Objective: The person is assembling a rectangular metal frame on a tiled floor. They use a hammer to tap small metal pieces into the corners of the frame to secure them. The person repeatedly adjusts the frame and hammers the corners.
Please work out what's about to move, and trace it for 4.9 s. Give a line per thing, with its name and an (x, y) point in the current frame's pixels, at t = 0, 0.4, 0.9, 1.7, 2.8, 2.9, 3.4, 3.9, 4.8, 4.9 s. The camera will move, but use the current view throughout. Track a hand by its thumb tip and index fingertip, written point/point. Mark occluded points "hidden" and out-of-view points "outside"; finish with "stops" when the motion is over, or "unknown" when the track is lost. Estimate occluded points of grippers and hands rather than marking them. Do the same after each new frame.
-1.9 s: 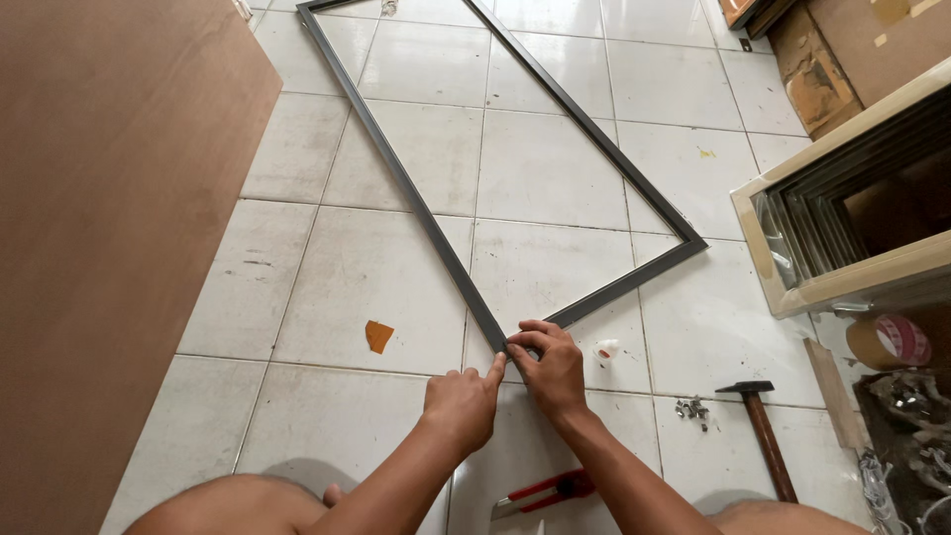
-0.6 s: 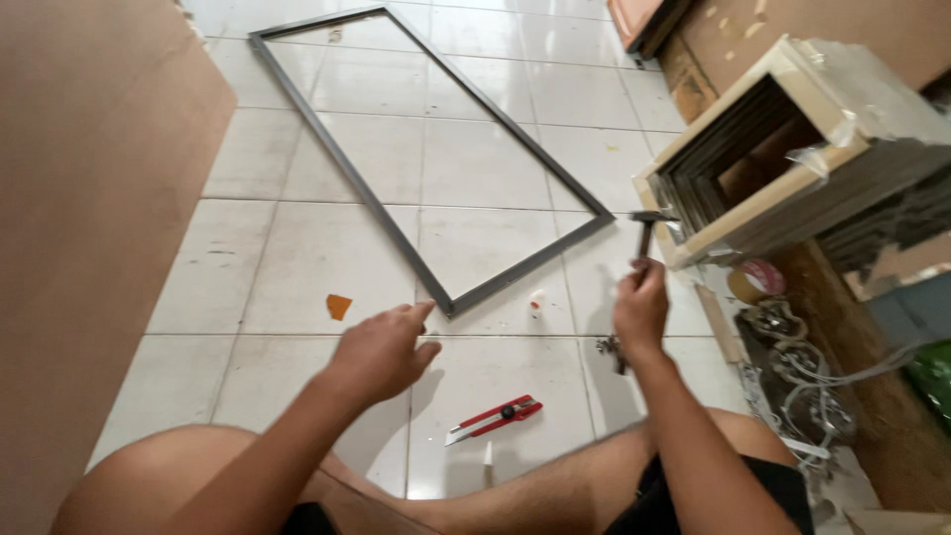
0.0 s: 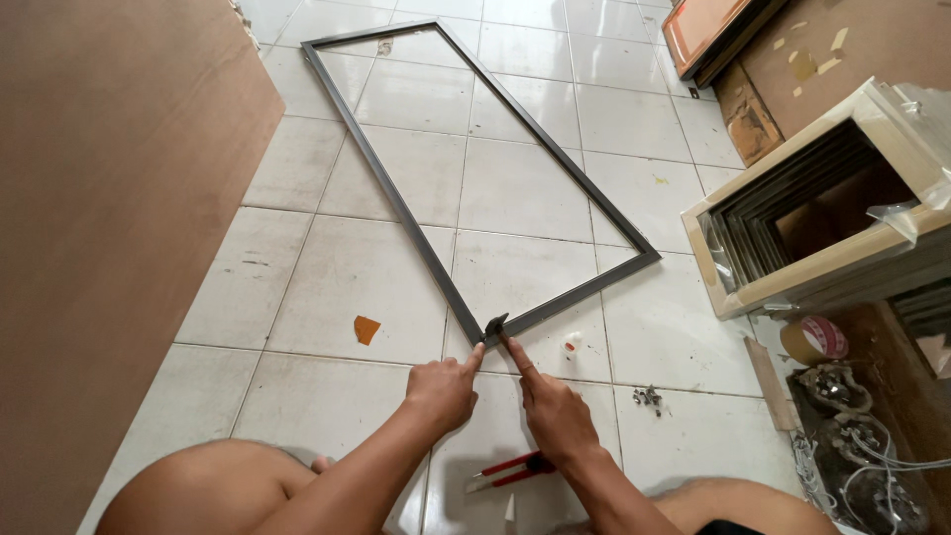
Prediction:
hammer with wooden handle: (523, 366) (515, 367) (519, 360) (520, 360) (541, 401) (536, 414) (531, 426) stops
small metal corner fastener: hidden hidden hidden hidden hidden hidden hidden (644, 389) (507, 367) (496, 347)
left hand: (474, 392)/(480, 346) (471, 388)/(481, 351) (468, 394)/(482, 353) (450, 393)/(482, 350) (467, 369)/(459, 373) (467, 373)/(461, 369) (505, 390)/(514, 346) (531, 424)/(550, 389) (443, 400)/(445, 375) (443, 402)/(447, 371)
right hand: (527, 387)/(511, 340) (519, 388)/(500, 343) (519, 375)/(504, 331) (519, 375)/(508, 331) (540, 417)/(542, 407) (535, 433)/(537, 415) (622, 404)/(613, 393) (650, 400)/(640, 400) (507, 367)/(509, 362) (494, 354)/(493, 345)

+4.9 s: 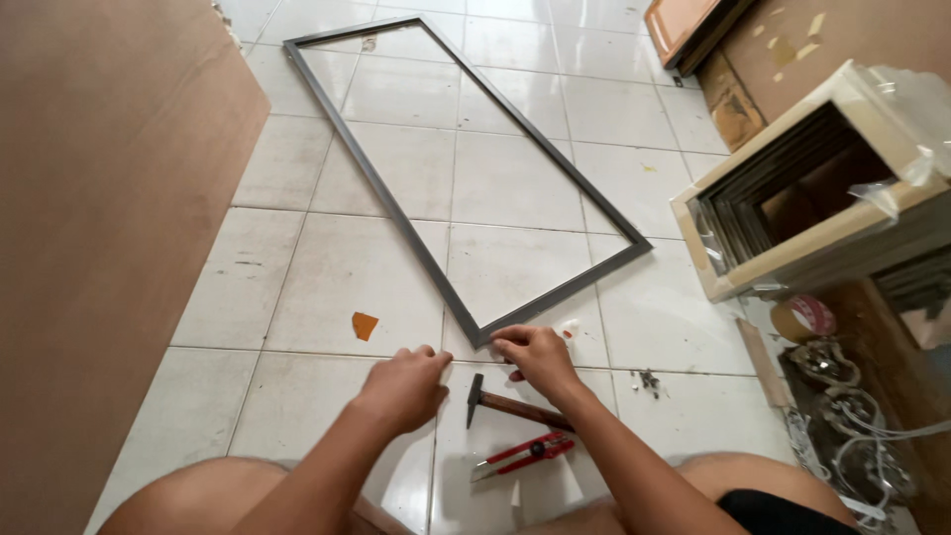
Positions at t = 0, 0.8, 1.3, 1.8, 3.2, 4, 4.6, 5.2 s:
small metal corner fastener: (493, 339) (469, 313) (472, 316) stops
left hand: (443, 395)/(446, 365) (449, 365)/(460, 331) (447, 369)/(460, 332) stops
right hand: (492, 346)/(490, 337) (482, 335)/(471, 328) (481, 337)/(480, 300) (473, 343)/(473, 328) stops

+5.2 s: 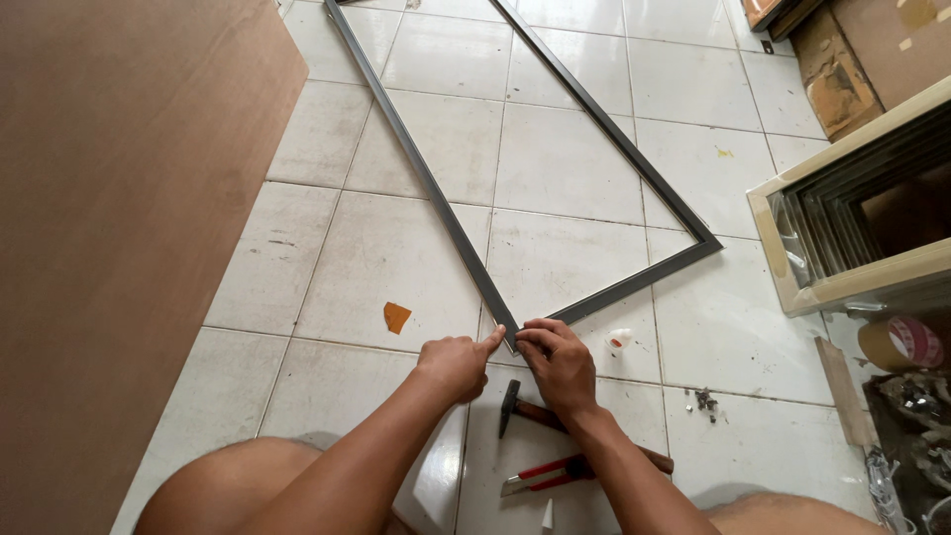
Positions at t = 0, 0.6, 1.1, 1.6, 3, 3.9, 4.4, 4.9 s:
hammer with wooden handle: (566, 425) (566, 425) (565, 424) (572, 365) (566, 354) (561, 367) (566, 360) (582, 390)
left hand: (482, 377)/(497, 331) (486, 370)/(500, 324) (482, 371)/(485, 327) (476, 381)/(492, 334) (466, 370)/(511, 321) stops
right hand: (519, 343)/(516, 336) (531, 342)/(533, 327) (540, 440)/(542, 402) (562, 372)/(562, 354) (555, 357)/(548, 311) (553, 367)/(539, 326) (557, 361)/(548, 315) (561, 377)/(563, 371)

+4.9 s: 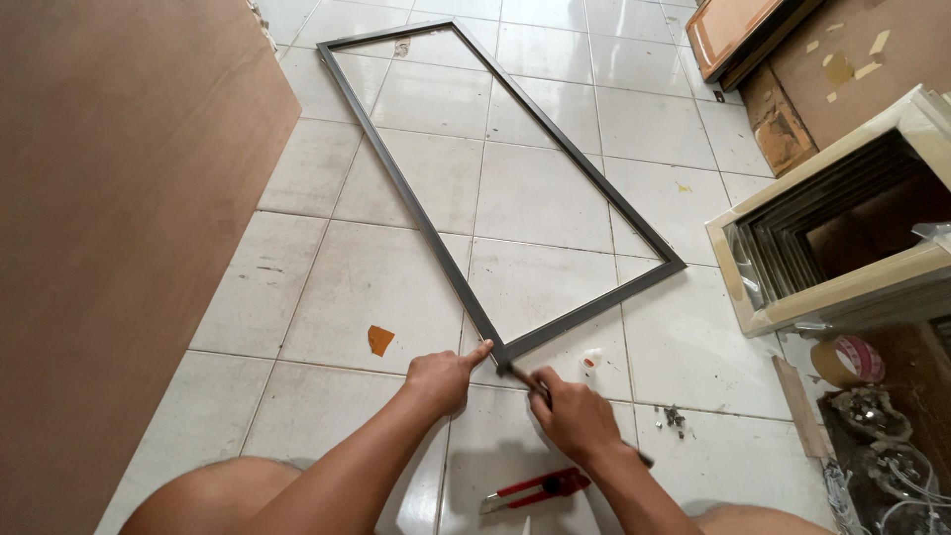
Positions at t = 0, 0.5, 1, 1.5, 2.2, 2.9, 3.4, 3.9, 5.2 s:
dark gray rectangular frame: (492, 171) (492, 171) (483, 162) (484, 152) (519, 143) (499, 172) (477, 166) (503, 177) (512, 187)
hammer with wooden handle: (553, 401) (537, 442) stops
left hand: (449, 386)/(491, 344) (486, 337)/(477, 320) (458, 296)/(446, 313) (437, 288)/(436, 282) (322, 230)/(373, 218) (405, 280)/(457, 295) (449, 286)/(464, 291) (462, 297)/(470, 303) (554, 409)/(554, 378)
right hand: (536, 394)/(538, 388) (537, 374)/(511, 343) (502, 334)/(501, 324) (555, 235)/(576, 213) (647, 255)/(667, 272) (576, 297)/(574, 315) (502, 394)/(494, 395) (472, 418)/(470, 360) (589, 405)/(604, 412)

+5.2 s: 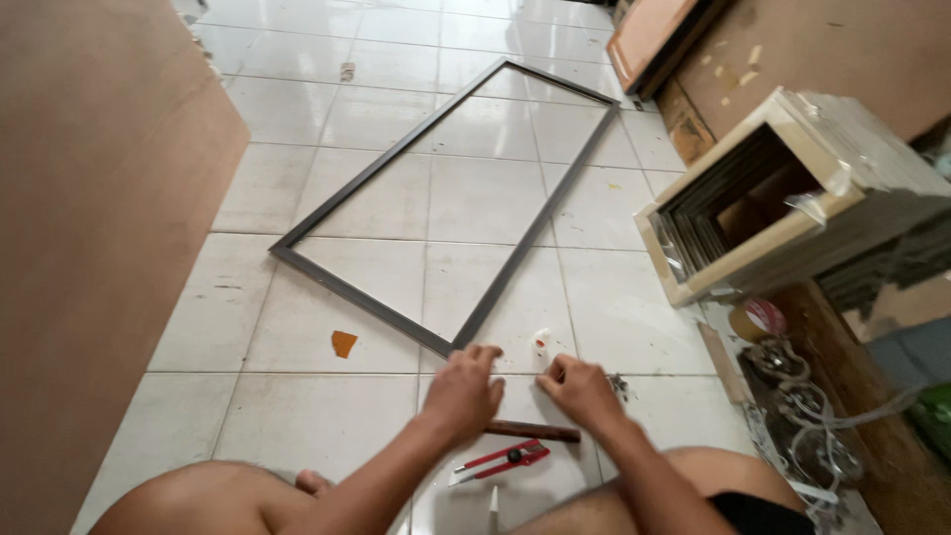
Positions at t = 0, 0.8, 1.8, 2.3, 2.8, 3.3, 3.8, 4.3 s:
hammer with wooden handle: (513, 428) (513, 428) (513, 428) (513, 428) (475, 422) (491, 360) (477, 362) (476, 371)
small metal corner fastener: hidden (572, 395) (449, 342) (448, 341) (449, 348) hidden hidden hidden
left hand: (504, 382)/(503, 356) (581, 437)/(572, 407) (446, 401)/(449, 353) (447, 406)/(450, 353) (429, 393)/(432, 351) (438, 391)/(448, 358) (425, 404)/(451, 357) (426, 406)/(451, 358)
right hand: (538, 380)/(552, 385) (576, 398)/(579, 400) (455, 345)/(449, 319) (455, 346)/(455, 316) (459, 419)/(461, 413) (486, 364)/(474, 336) (480, 370)/(459, 334) (471, 377)/(455, 343)

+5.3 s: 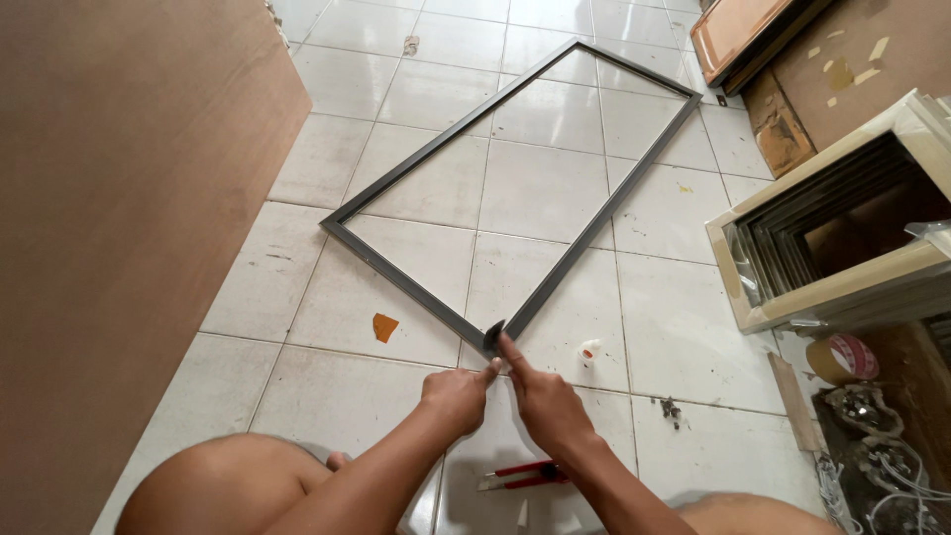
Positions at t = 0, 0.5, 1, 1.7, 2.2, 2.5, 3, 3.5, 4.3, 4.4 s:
hammer with wooden handle: (522, 369) (528, 368) (533, 376) (547, 428) stops
small metal corner fastener: hidden hidden hidden (671, 393) (633, 394) (531, 374) (500, 341) stops
left hand: (465, 404)/(499, 363) (459, 406)/(499, 361) (465, 401)/(500, 360) (545, 421)/(577, 386) (508, 407)/(525, 361) (475, 402)/(480, 349) stops
right hand: (513, 370)/(499, 335) (525, 371)/(509, 329) (527, 376)/(521, 342) (676, 392)/(670, 392) (634, 400)/(634, 394) (529, 384)/(532, 373) (507, 346)/(500, 336) (504, 355)/(497, 342) (495, 349)/(491, 344) (498, 349)/(495, 345)

